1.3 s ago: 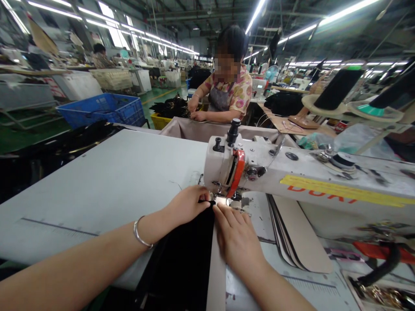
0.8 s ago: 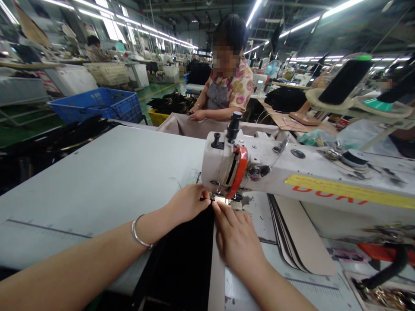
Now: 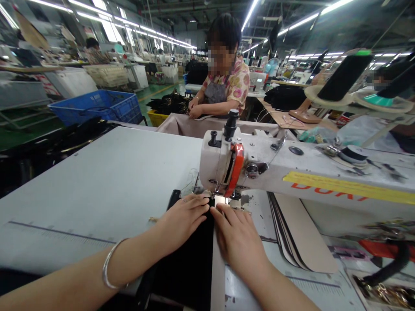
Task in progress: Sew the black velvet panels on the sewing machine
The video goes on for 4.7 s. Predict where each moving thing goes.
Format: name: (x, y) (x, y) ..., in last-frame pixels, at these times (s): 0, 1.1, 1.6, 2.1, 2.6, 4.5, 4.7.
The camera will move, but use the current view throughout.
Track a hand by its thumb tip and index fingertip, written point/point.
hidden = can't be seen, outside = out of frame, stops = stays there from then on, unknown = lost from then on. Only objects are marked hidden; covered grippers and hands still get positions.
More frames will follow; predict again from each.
black velvet panel: (184, 257) (187, 237) (188, 211) (191, 189) (195, 176) hidden (185, 153)
beige backing panel: (219, 263) (218, 250) (214, 224) (211, 198) (209, 188) hidden hidden
left hand: (207, 215)/(211, 208) (194, 296)/(214, 281) (191, 264)/(210, 258) (200, 229)/(213, 228) (207, 205)/(214, 206) unknown
right hand: (223, 227)/(212, 209) (225, 225)/(214, 208) (225, 224)/(213, 206) (223, 225)/(213, 207) (223, 225)/(214, 207) (301, 236)/(314, 220) (302, 237)/(318, 218)

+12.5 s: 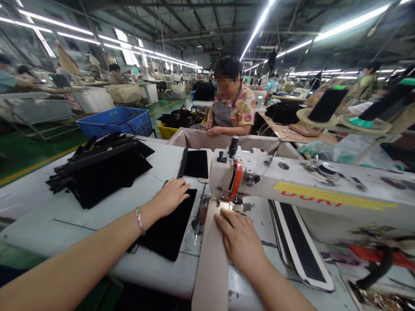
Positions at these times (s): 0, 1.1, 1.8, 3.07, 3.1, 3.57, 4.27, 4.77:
beige backing panel: (213, 257) (224, 263) (224, 261) (219, 222) (219, 220) (217, 206) (216, 199) (215, 197)
black velvet panel: (167, 223) (195, 254) (194, 251) (199, 206) (199, 205) (202, 188) (203, 181) (201, 182)
left hand: (188, 195)/(191, 190) (215, 204)/(219, 204) (216, 221)/(223, 217) (202, 243)/(216, 240) (203, 241)/(216, 239) (211, 219)/(215, 220) (212, 204)/(218, 207) (211, 205)/(218, 208)

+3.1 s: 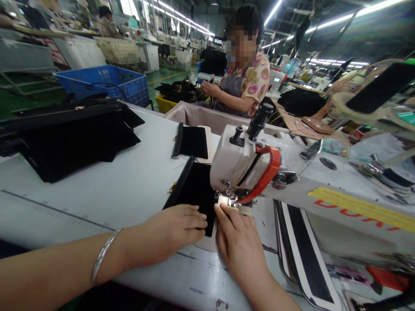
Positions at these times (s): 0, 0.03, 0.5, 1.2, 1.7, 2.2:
beige backing panel: (214, 216) (215, 214) (214, 197) (214, 189) (213, 187) hidden
black velvet panel: (193, 195) (193, 194) (198, 175) (201, 166) (198, 167) (202, 141)
beige panel with black stripe: (309, 255) (309, 255) (309, 255) (309, 255) (309, 255) (301, 238)
left hand: (192, 239)/(208, 238) (193, 237)/(208, 236) (205, 211)/(210, 213) (208, 194)/(214, 198) (207, 196)/(214, 199) (205, 177)/(209, 173)
right hand: (223, 227)/(215, 206) (223, 227)/(215, 206) (224, 228)/(216, 206) (224, 225)/(217, 203) (226, 228)/(216, 209) (296, 248)/(310, 231)

